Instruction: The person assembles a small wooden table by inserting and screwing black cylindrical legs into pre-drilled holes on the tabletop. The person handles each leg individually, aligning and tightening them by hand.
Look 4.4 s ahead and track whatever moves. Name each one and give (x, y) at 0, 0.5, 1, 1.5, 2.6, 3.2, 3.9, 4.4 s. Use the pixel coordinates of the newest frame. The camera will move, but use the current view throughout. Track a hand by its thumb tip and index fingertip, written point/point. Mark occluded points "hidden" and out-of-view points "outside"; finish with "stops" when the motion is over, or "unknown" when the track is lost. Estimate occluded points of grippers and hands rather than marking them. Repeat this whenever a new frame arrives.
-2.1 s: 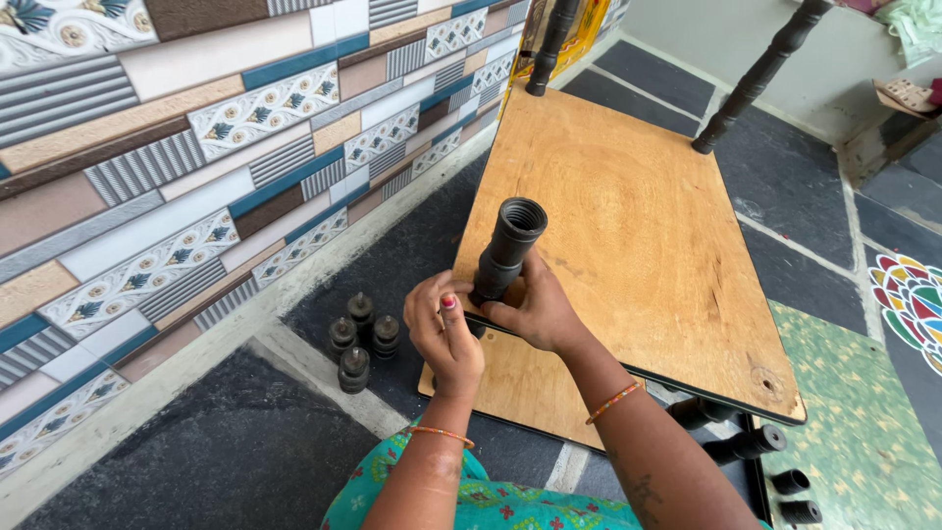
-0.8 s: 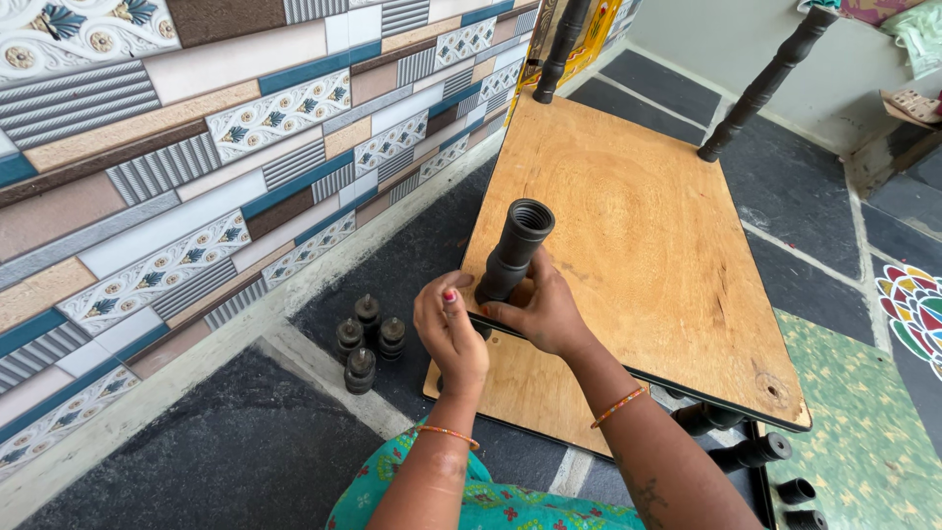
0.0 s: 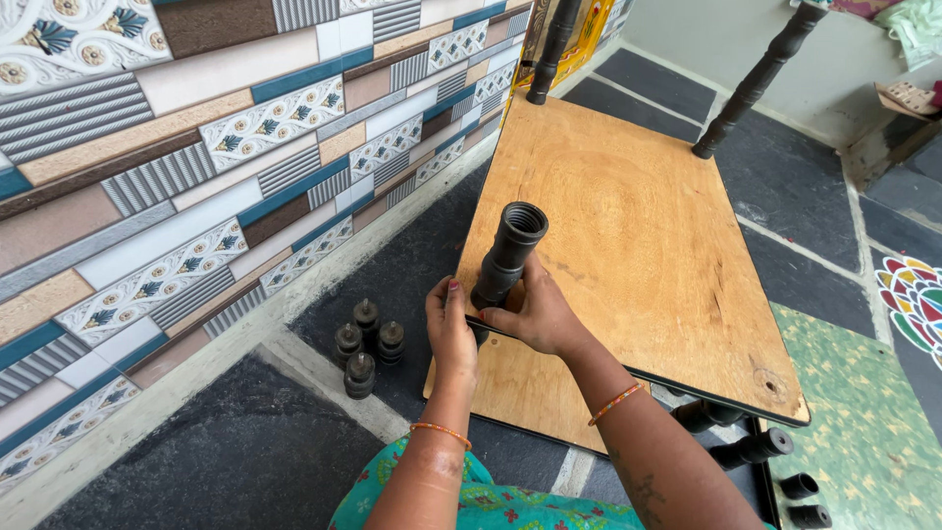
left hand: (450, 282)/(454, 275) (453, 282)/(454, 276) (428, 274)/(425, 266) (454, 277)/(455, 268) (444, 278)/(430, 264) (525, 273)/(474, 239) (552, 221)/(528, 218) (541, 241)/(534, 229)
right hand: (481, 313)/(500, 249) (476, 313)/(511, 249) (481, 311)/(502, 244) (484, 311)/(495, 249) (489, 325)/(511, 252) (531, 331)/(543, 282) (534, 326)/(545, 286) (530, 326)/(541, 289)

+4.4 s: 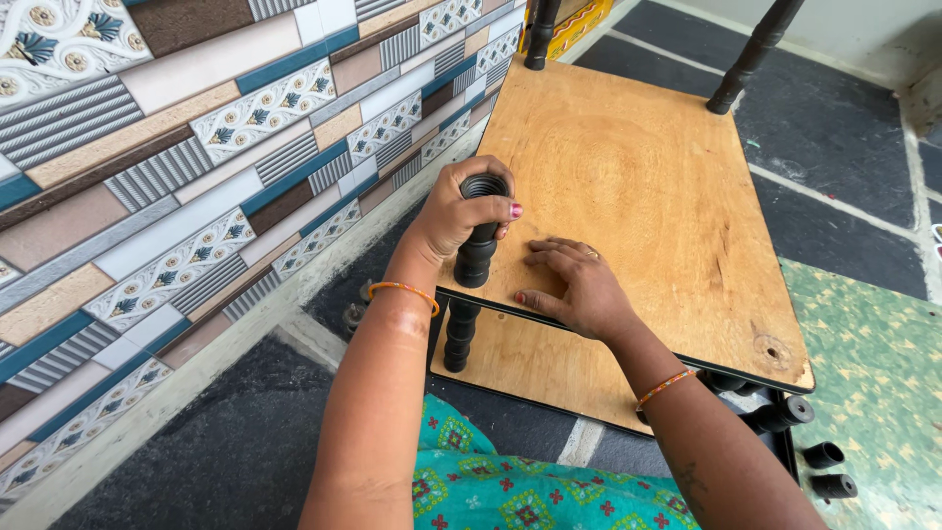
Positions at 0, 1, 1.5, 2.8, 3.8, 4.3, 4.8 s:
black cylindrical table leg: (478, 231) (484, 225) (481, 225) (444, 203) (447, 208) (445, 201) (478, 209)
black cylindrical table leg: hidden hidden hidden (767, 354) (780, 384) (787, 401) (730, 412)
left hand: (516, 209)/(510, 197) (518, 210)/(496, 201) (520, 216)/(503, 195) (460, 200)/(453, 196) (466, 188)/(444, 175) (468, 183)/(438, 165) (531, 347)/(477, 333)
right hand: (518, 298)/(531, 260) (523, 296)/(536, 261) (529, 294)/(538, 260) (846, 404)/(855, 403) (753, 357)/(758, 348) (843, 395)/(841, 379) (716, 402)/(736, 383)

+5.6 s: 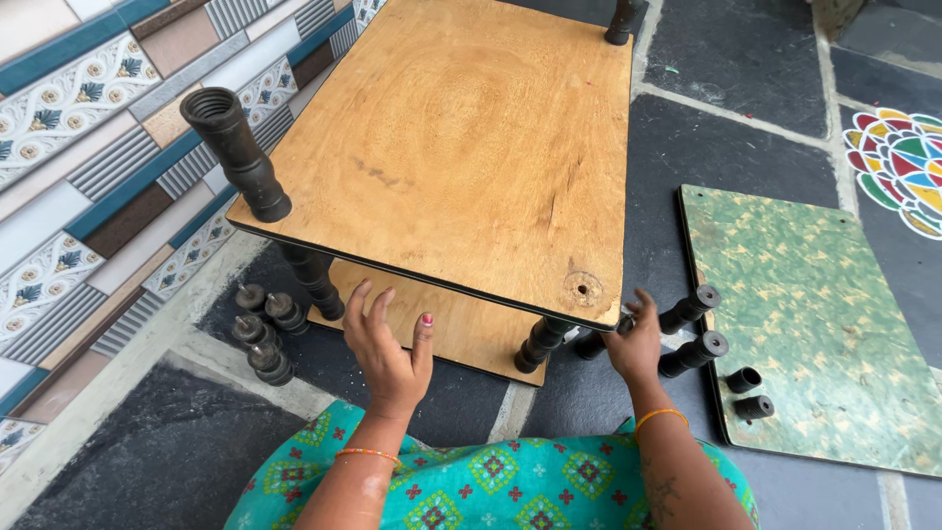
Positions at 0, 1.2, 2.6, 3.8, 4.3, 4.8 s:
black cylindrical table leg: (603, 337) (616, 358) (619, 327) (652, 359) (689, 372) (713, 369)
left hand: (430, 317)/(389, 289) (423, 314)/(398, 269) (442, 331)/(368, 284) (541, 361)/(510, 313) (535, 354)/(511, 314) (535, 346)/(521, 317)
right hand: (607, 328)/(642, 287) (532, 320)/(539, 313) (645, 317)/(660, 309) (671, 341)/(657, 322) (745, 398)/(685, 335) (696, 357)/(698, 334)

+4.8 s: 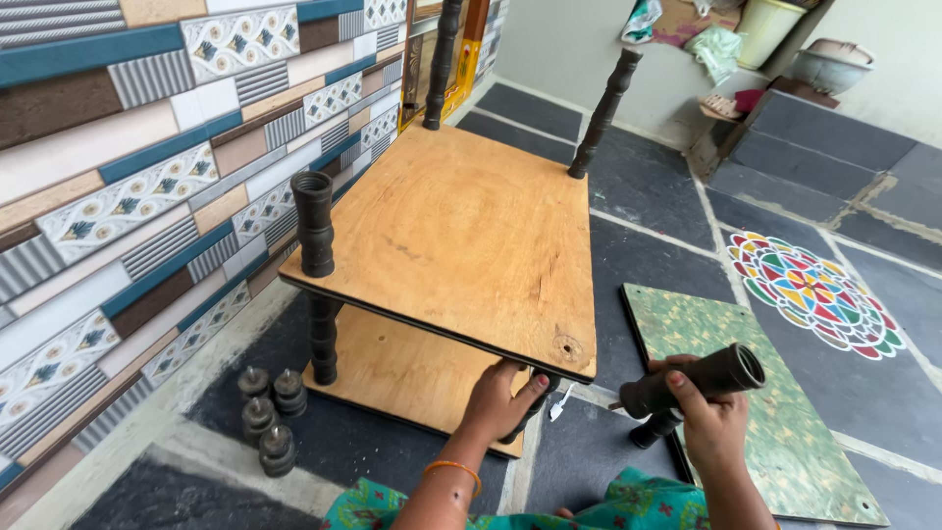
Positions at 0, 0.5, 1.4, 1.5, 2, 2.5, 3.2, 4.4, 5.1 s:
black cylindrical table leg: (689, 381) (626, 307) (591, 304) (591, 306) (585, 298) (585, 296) (591, 293) (582, 286) (591, 292)
left hand: (546, 378)/(529, 359) (567, 406)/(546, 355) (571, 413)/(550, 360) (573, 412)/(551, 359) (566, 400)/(550, 360) (577, 367)/(570, 347) (574, 365)/(567, 355) stops
right hand: (674, 377)/(672, 362) (605, 291)/(624, 278) (576, 294)/(584, 284) (577, 295)/(586, 283) (571, 288)/(581, 276) (571, 289)/(580, 276) (580, 289)/(583, 272) (570, 297)/(570, 271) (579, 330)/(589, 280)

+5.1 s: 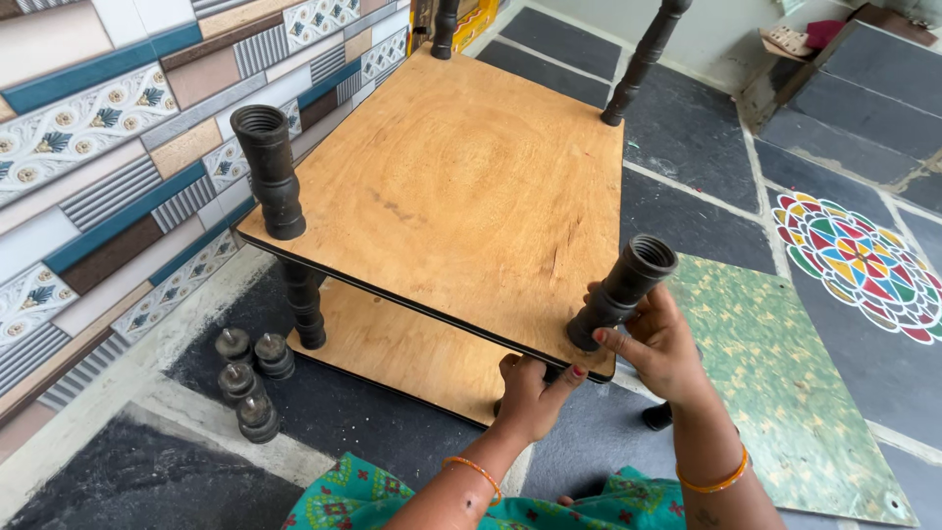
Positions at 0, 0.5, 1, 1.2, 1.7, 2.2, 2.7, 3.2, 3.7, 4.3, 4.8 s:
right hand: (600, 335)/(618, 275) (583, 342)/(609, 293) (573, 343)/(597, 301) (586, 348)/(594, 303) (576, 344)/(597, 301) (574, 343)/(604, 297) (574, 349)/(598, 307) (581, 350)/(600, 300) (578, 347)/(600, 296) (584, 348)/(606, 294) (578, 345)/(605, 289)

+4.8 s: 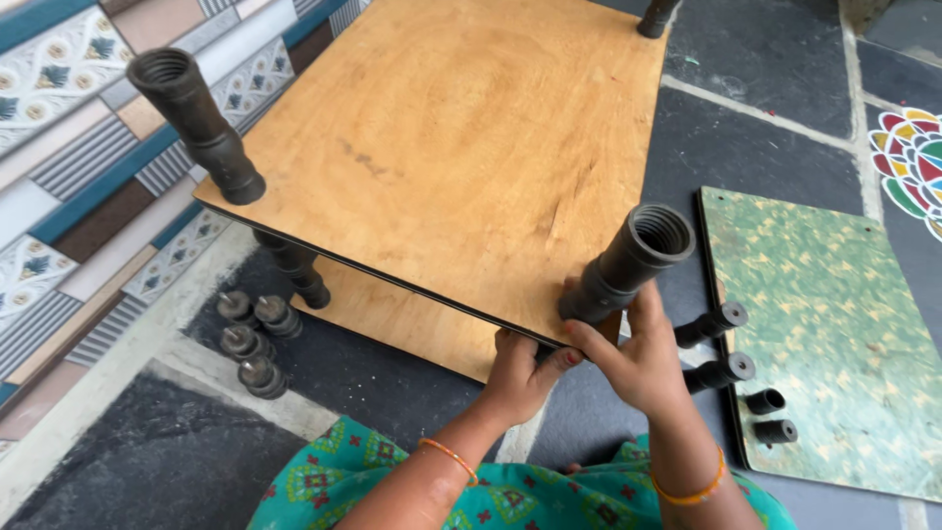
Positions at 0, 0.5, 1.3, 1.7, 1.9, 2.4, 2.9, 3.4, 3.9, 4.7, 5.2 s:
black cylindrical table leg: (623, 266) (623, 276) (620, 282) (600, 296) (597, 298) (595, 306) (595, 304) (597, 295) (605, 294) (594, 301) (597, 298)
left hand: (582, 356)/(573, 330) (582, 358)/(573, 336) (557, 399)/(533, 391) (527, 366)/(549, 339) stops
right hand: (566, 332)/(604, 265) (558, 332)/(607, 274) (574, 330)/(675, 249) (648, 286)/(602, 249) (643, 285)/(593, 225) (610, 307)/(589, 200) (616, 321)/(589, 224) (608, 281)/(652, 239) (643, 298)/(626, 221) (620, 310)/(594, 233) (631, 312)/(590, 244)

